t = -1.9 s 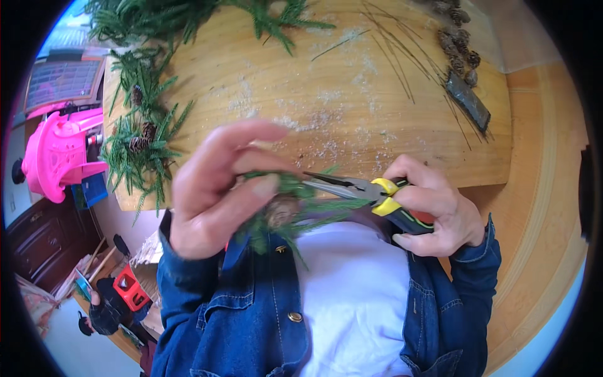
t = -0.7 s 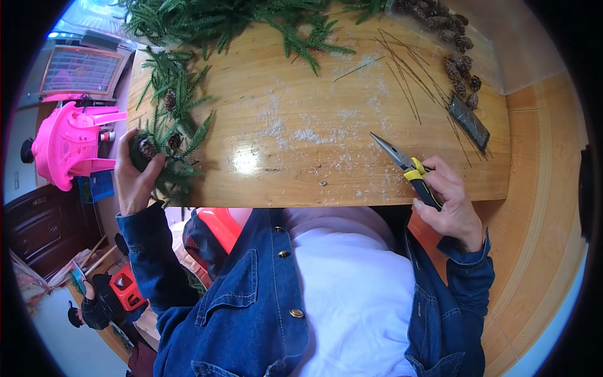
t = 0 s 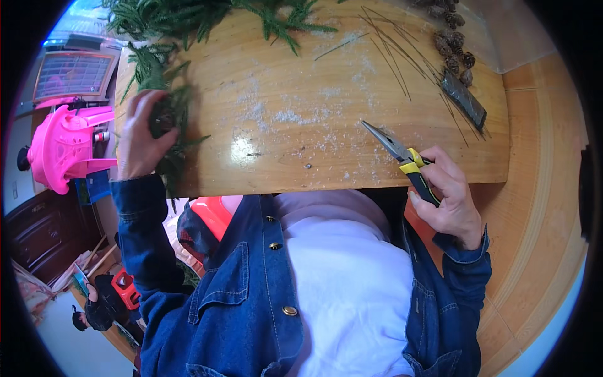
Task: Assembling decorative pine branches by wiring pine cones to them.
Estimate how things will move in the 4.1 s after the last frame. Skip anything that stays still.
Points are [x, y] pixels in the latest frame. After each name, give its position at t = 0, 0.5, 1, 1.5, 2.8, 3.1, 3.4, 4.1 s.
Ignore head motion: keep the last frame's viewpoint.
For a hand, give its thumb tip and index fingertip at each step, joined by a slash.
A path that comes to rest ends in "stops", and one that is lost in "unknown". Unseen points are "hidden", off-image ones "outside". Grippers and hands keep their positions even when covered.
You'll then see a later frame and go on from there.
yellow and black needle-nose pliers: [408, 161] [408, 156] [409, 153] [402, 158] [395, 117] stops
pine sprig with wired cone: [163, 120] [83, 231] hidden hidden hidden hidden hidden hidden
pine sprig with wired cone: [168, 99] [87, 224] hidden hidden hidden hidden hidden hidden
pine sprig with wired cone: [176, 149] [176, 149] [176, 149] [154, 155] hidden hidden hidden hidden
left hand: [171, 131]/[165, 91] [88, 222]/[69, 224] [114, 212]/[102, 219] [160, 159]/[152, 147] [299, 156]/[299, 148] [339, 150]/[340, 145] [372, 151]/[376, 142] [427, 84]/[425, 78]
right hand: [418, 195]/[418, 177] [418, 190]/[415, 174] [417, 188]/[411, 170] [414, 192]/[412, 173] [418, 146]/[430, 125] [467, 131]/[477, 118] [466, 117]/[475, 107] [489, 134]/[493, 130]

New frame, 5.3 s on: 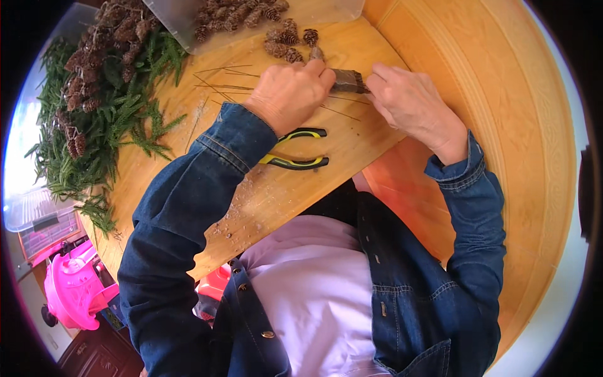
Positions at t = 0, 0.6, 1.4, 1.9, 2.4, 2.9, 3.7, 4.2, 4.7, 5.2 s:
plastic-wrapped pack of wires: [334, 80] [338, 81] [335, 79] [337, 81] [338, 80] [315, 83] [315, 79] [323, 79] stops
bunch of thin dark wires: hidden hidden [371, 88] [365, 84] [386, 94] [301, 77] [264, 99] stops
left hand: [320, 88]/[321, 83] [320, 88]/[321, 83] [317, 88]/[319, 82] [319, 88]/[320, 82] [319, 86]/[319, 79] [268, 104]/[256, 101] [221, 83]/[227, 70] [220, 78]/[219, 66] [199, 80]/[198, 71] [188, 86]/[186, 78]
right hand: [378, 93]/[382, 90] [374, 87]/[378, 86] [386, 96]/[392, 83] [378, 90]/[383, 90] [416, 102]/[421, 98] [336, 92]/[345, 83] [320, 98]/[334, 89] [337, 47]/[348, 45] [290, 12]/[282, 7] outside

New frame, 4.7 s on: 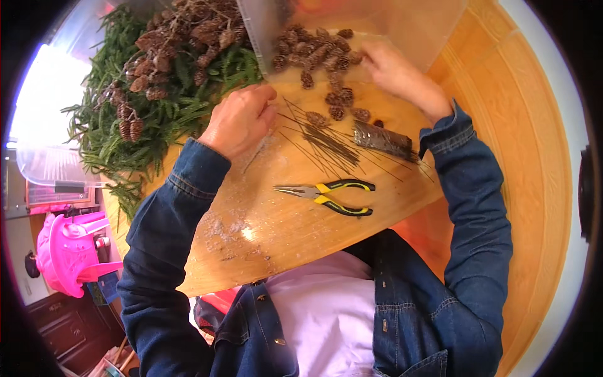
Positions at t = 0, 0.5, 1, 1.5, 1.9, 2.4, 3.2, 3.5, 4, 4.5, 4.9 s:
small frosted pine cone: hidden hidden hidden hidden hidden [281, 115] [281, 115] [281, 115] [281, 105] [261, 190] [258, 201]
handful of brown pine cones: [316, 50] [311, 55] [307, 55] [310, 59] [310, 79] [309, 97] stops
plain green pine sprig: [221, 152] [221, 152] [221, 152] [221, 152] [221, 152] [221, 152] [214, 141] [217, 137] [214, 143] [212, 149] [212, 149]
left hand: [273, 108]/[271, 99] [260, 110]/[256, 101] [256, 83]/[255, 75] [246, 100]/[244, 91] [272, 105]/[269, 94] [233, 139]/[229, 126] [193, 154]/[194, 141] [236, 152]/[239, 141] [281, 110]/[276, 103] [259, 195]/[265, 180] [257, 210]/[262, 188]
right hand: [361, 66]/[354, 57] [350, 47]/[327, 29] [337, 36]/[334, 31] [335, 43]/[316, 28] [320, 40]/[315, 33] [359, 151]/[358, 140] [325, 311]/[321, 306] [363, 217]/[367, 213] [363, 155]/[366, 153] [340, 146]/[342, 142] [331, 140]/[339, 135]

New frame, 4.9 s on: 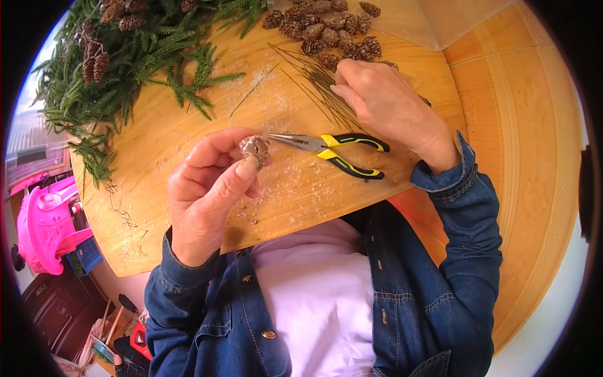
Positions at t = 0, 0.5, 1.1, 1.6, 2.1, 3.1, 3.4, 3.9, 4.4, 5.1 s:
small frosted pine cone: [254, 150] [272, 150] [279, 159] [283, 171] [281, 171] [297, 178] [298, 196] [302, 187] stops
single thin wire: hidden [349, 91] [295, 158] [294, 178] [291, 167] [305, 179] [307, 194] stops
left hand: [251, 162]/[258, 134] [266, 158]/[271, 137] [279, 176]/[279, 143] [291, 192]/[283, 159] [287, 191]/[282, 157] [282, 171]/[304, 164] [286, 191]/[309, 192] [287, 183]/[313, 175] [281, 181]/[308, 174] [287, 185]/[309, 174]
right hand: [345, 86]/[354, 83] [356, 90]/[363, 91] [322, 164]/[324, 154] [315, 181]/[318, 177] [314, 176]/[311, 168] [324, 184]/[326, 176] [331, 204]/[329, 194] [332, 205]/[331, 195] [330, 203]/[328, 195] [336, 204]/[334, 197]

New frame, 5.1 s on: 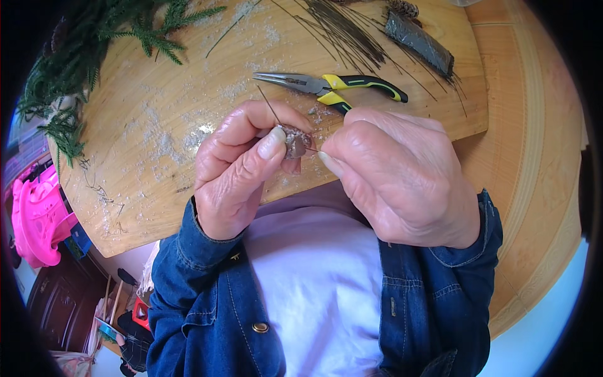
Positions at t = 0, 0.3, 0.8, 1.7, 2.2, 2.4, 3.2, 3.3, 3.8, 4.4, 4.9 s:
small frosted pine cone: [294, 142] [295, 156] [313, 150] [326, 169] [319, 154] [318, 155] [308, 159] [300, 161] [293, 172] [294, 170] [289, 166]
single thin wire: [305, 147] [306, 157] [320, 152] [340, 173] [334, 163] [334, 163] [316, 157] [311, 154] [304, 172] [308, 159] [303, 158]
left hand: [273, 137]/[305, 122] [274, 146]/[305, 139] [313, 165]/[317, 135] [331, 189]/[334, 164] [325, 171]/[322, 132] [321, 170]/[321, 138] [304, 175]/[309, 143] [300, 173]/[303, 143] [297, 182]/[300, 156] [300, 180]/[303, 159] [288, 180]/[302, 155]
right hand: [341, 164]/[340, 154] [351, 170]/[344, 164] [360, 173]/[368, 168] [325, 133]/[349, 144] [335, 107]/[355, 127] [336, 107]/[353, 123] [322, 168]/[336, 172] [319, 177]/[337, 176] [301, 152]/[316, 158] [311, 165]/[325, 174] [303, 167]/[306, 159]

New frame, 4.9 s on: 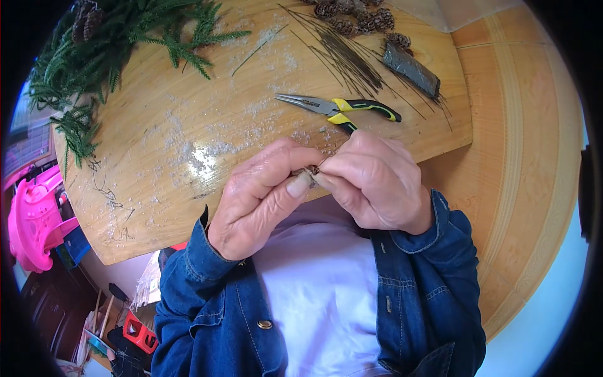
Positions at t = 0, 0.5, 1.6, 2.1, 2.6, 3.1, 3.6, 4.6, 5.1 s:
small frosted pine cone: [307, 173] [297, 178] [301, 164] [289, 179] [292, 162] [307, 174] [282, 154] [347, 138] [352, 137]
single thin wire: [319, 166] [310, 171] [310, 147] [306, 169] [302, 154] [317, 160] [297, 134] [346, 113] [348, 114]
plain green pine sprig: [190, 46] [190, 46] [190, 46] [190, 46] [190, 46] [190, 46] [190, 46] [197, 38] [182, 33]
left hand: [307, 184]/[317, 165] [302, 186]/[317, 176] [294, 179]/[300, 151] [291, 188]/[304, 166] [284, 176]/[287, 151] [291, 184]/[296, 161] [280, 171]/[277, 134] [198, 54]/[189, 41] [170, 59]/[172, 43]
right hand: [319, 175]/[325, 165] [336, 193]/[326, 184] [311, 172]/[335, 170] [326, 180]/[339, 180] [312, 167]/[332, 172] [321, 159]/[333, 181] [312, 165]/[310, 149] [346, 148]/[340, 124] [349, 149]/[345, 124]

